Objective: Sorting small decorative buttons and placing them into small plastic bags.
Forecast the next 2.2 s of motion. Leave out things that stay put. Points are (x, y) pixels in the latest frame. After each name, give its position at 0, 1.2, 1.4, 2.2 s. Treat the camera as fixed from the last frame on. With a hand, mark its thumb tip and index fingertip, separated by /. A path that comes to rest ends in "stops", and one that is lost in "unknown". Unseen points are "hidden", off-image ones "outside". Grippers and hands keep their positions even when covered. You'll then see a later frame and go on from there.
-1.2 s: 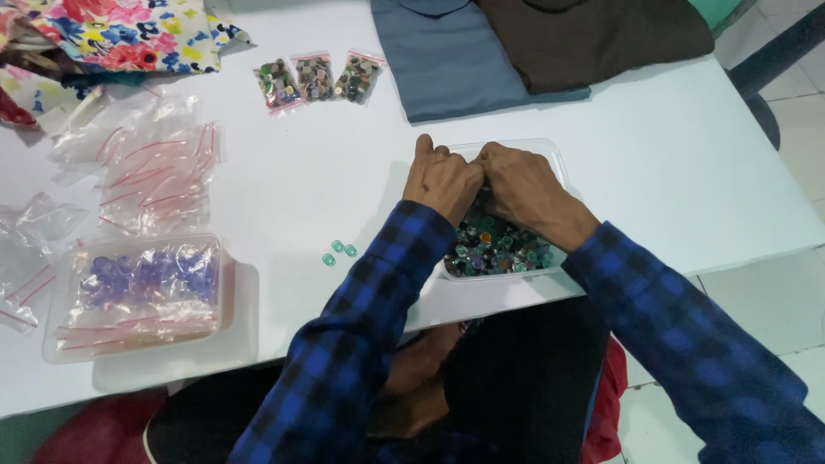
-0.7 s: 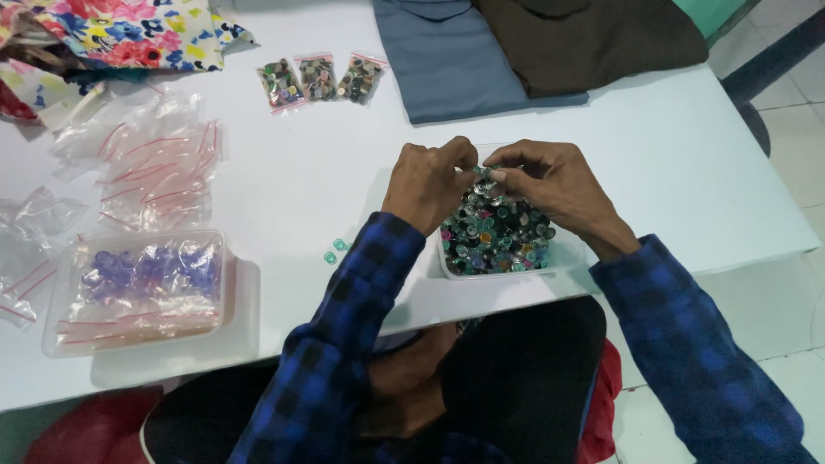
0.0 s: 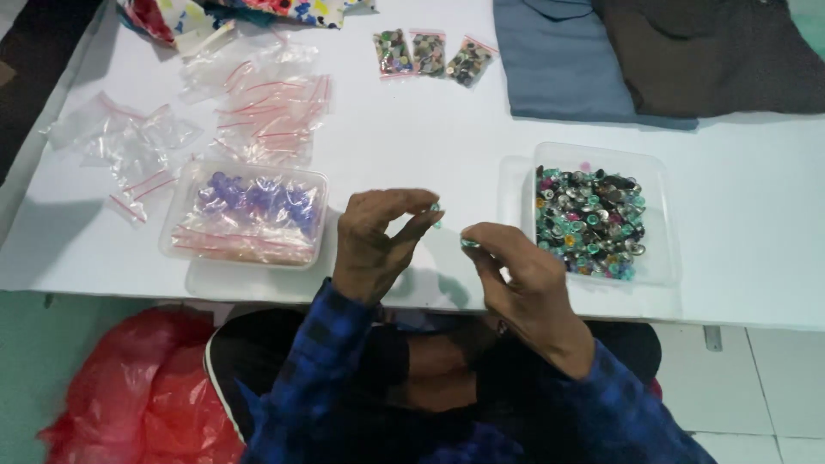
translucent green button: (436, 208) (407, 223) stops
translucent green button: (468, 242) (418, 230) stops
left hand: (440, 212)/(437, 200) (410, 230)/(407, 221) (411, 229)/(406, 210) (409, 231)/(404, 206)
right hand: (469, 247)/(464, 236) (426, 232)/(430, 207) (420, 229)/(426, 200) (423, 233)/(430, 207)

